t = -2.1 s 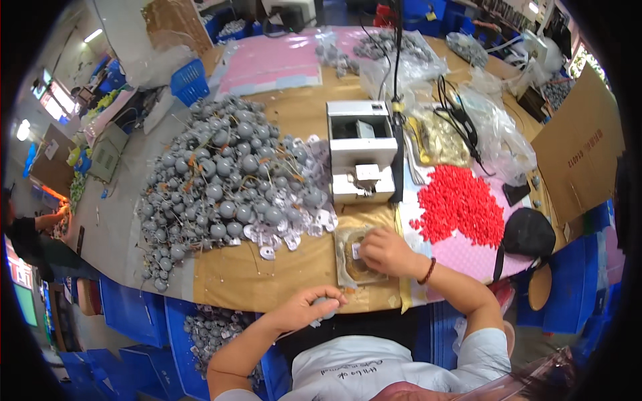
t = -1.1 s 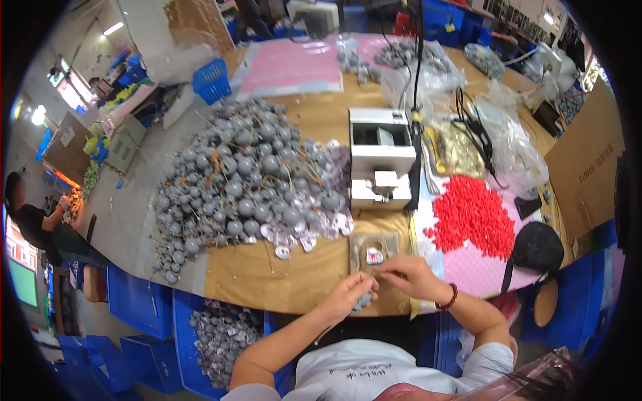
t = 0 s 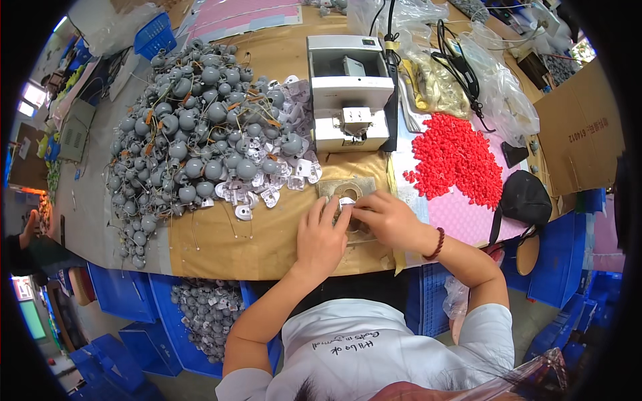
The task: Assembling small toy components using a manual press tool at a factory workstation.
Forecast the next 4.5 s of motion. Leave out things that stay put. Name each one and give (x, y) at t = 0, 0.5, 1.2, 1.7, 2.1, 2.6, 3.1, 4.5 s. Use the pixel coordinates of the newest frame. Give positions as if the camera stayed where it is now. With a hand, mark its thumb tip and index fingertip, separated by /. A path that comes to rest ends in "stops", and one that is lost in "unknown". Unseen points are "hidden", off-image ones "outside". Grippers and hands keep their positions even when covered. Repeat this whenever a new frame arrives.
black electric screwdriver: (390, 110) (390, 110) (390, 110) (390, 110) (390, 110) (391, 101) (453, 69) (405, 172)
grey toy parts on string: (338, 216) (393, 195) (383, 180) (351, 199) (351, 196) (351, 196) (350, 197) hidden
left hand: (336, 230)/(347, 210) (337, 226)/(348, 208) (337, 225)/(347, 209) (338, 227)/(344, 212) (346, 215)/(345, 200) (347, 213)/(347, 196) (347, 215)/(346, 198) (350, 210)/(346, 201)
right hand: (371, 221)/(358, 209) (390, 206)/(388, 192) (380, 192)/(381, 183) (355, 210)/(347, 186) (353, 205)/(348, 181) (383, 108)/(396, 92) (383, 88)/(407, 61) (353, 204)/(367, 155)

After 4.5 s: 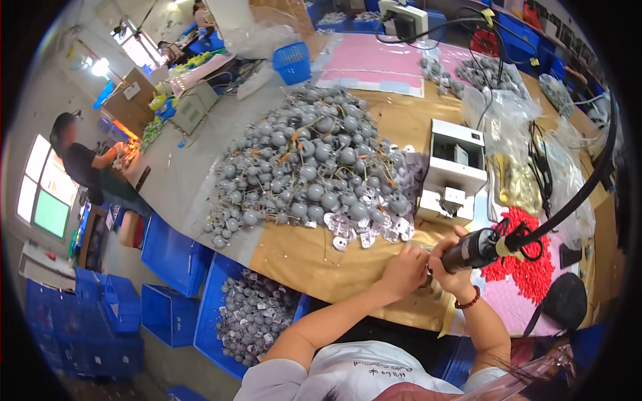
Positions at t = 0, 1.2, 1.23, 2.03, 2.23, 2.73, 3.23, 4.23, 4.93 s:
black electric screwdriver: (476, 249) (479, 195) stops
grey toy parts on string: hidden (428, 263) (428, 263) (291, 332) hidden hidden hidden hidden hidden
white plastic toy body shell: hidden (367, 240) (367, 240) (367, 240) (367, 240) (367, 251) (421, 272) (424, 266) (424, 266)
small red plastic insert: hidden hidden hidden hidden (477, 255) (480, 261) (462, 264) (423, 268) (423, 268)
left hand: (424, 270)/(424, 262) (420, 275)/(424, 260) (420, 275)/(424, 260) (296, 330)/(299, 323) (326, 287)/(329, 280) (363, 261)/(364, 254) (416, 281)/(419, 267) (357, 164)/(360, 168) (358, 192)/(362, 177)
right hand: (430, 265)/(452, 229) (462, 238)/(468, 227) (451, 247)/(456, 238) (480, 250)/(481, 246) (477, 257)/(477, 255) (470, 260)/(471, 258) (444, 270)/(447, 266) (435, 269)/(437, 260) (395, 188)/(387, 176)

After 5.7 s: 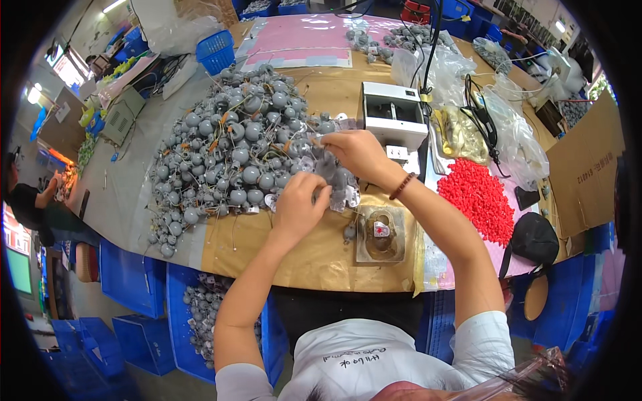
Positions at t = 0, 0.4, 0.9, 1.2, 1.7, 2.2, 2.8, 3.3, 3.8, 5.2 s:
grey toy parts on string: (319, 168) (315, 166) (316, 160) (309, 175) (356, 247) (364, 257) (409, 234) (416, 222) (384, 223) (385, 229)
left hand: (328, 194)/(322, 188) (325, 182)/(301, 155) (328, 170)/(312, 147) (332, 174)/(309, 157) (369, 250)/(362, 237) (373, 261)/(367, 246) (371, 249)/(381, 231) (371, 246)/(379, 232) (371, 249)/(376, 234) (377, 240)/(383, 220)
right hand: (330, 144)/(323, 136) (323, 152)/(316, 141) (325, 159)/(322, 150) (343, 155)/(334, 143) (394, 228)/(388, 223) (389, 244)/(381, 233) (415, 234)/(410, 219) (407, 229)/(412, 216) (386, 233)/(383, 213) (397, 236)/(395, 228)

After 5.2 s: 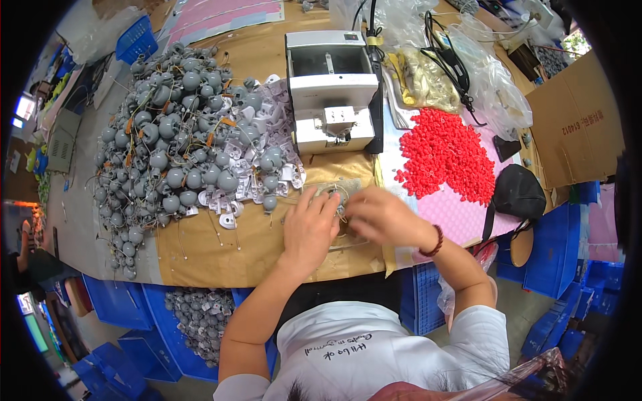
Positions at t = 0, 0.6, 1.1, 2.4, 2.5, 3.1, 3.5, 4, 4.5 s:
black electric screwdriver: (376, 108) (429, 79) (358, 47) (384, 140) (389, 142) (406, 213) (427, 150) (379, 93) (379, 93)
left hand: (334, 221)/(337, 198) (332, 217)/(336, 199) (334, 217)/(332, 200) (335, 216)/(332, 196) (334, 215)/(333, 198) (334, 218)/(333, 202) (338, 220)/(336, 199) (333, 230)/(332, 207) (334, 230)/(333, 210)
right hand: (357, 216)/(353, 207) (398, 83)/(427, 66) (320, 67)/(332, 41) (331, 177)/(345, 114) (332, 183)/(345, 119) (339, 232)/(346, 197) (371, 184)/(379, 149) (412, 102)/(415, 92) (371, 190)/(354, 185)

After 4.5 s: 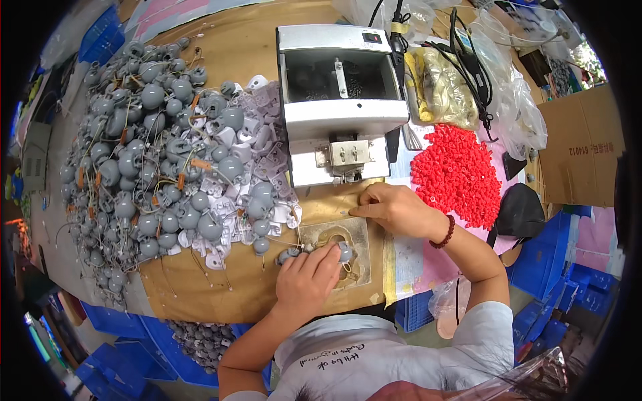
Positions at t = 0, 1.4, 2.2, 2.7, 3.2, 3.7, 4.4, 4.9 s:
white plastic toy body shell: (215, 261) (215, 261) (217, 259) (222, 317) (341, 267) (339, 260) (340, 273) (342, 292)
small red plastic insert: hidden hidden hidden hidden hidden hidden (343, 251) (337, 262)
left hand: (334, 267)/(335, 252) (329, 270)/(329, 256) (222, 260)/(210, 249) (229, 314)/(217, 312) (330, 265)/(331, 260) (333, 260)/(334, 246) (272, 197)/(280, 189) (237, 259)/(229, 259)
right hand: (374, 219)/(356, 214) (353, 218)/(348, 211) outside outside (425, 262)/(418, 260) (402, 202)/(403, 200) (347, 252)/(348, 249) (350, 257)/(351, 248)

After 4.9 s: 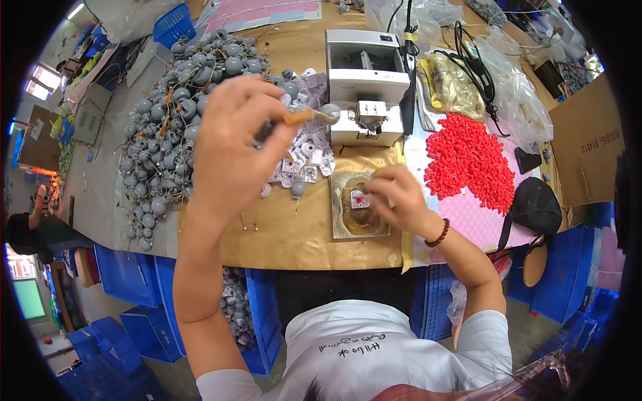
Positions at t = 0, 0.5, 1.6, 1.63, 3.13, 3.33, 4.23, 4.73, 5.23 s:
grey toy parts on string: (291, 118) (343, 226) (343, 215) (345, 215) (348, 212) (346, 209) (404, 195) (391, 177) (365, 188)
left hand: (288, 124)/(285, 118) (351, 202)/(351, 196) (340, 235)/(328, 200) (347, 235)/(338, 200) (346, 217)/(347, 197) (346, 215)/(346, 196) (353, 213)/(356, 204) stops
right hand: (370, 199)/(371, 186) (364, 202)/(356, 191) (374, 222)/(369, 209) (374, 221)/(368, 208) (374, 211)/(364, 199) (369, 211)/(359, 201) (399, 203)/(397, 191) (393, 181)/(385, 166) (361, 193)/(370, 188)

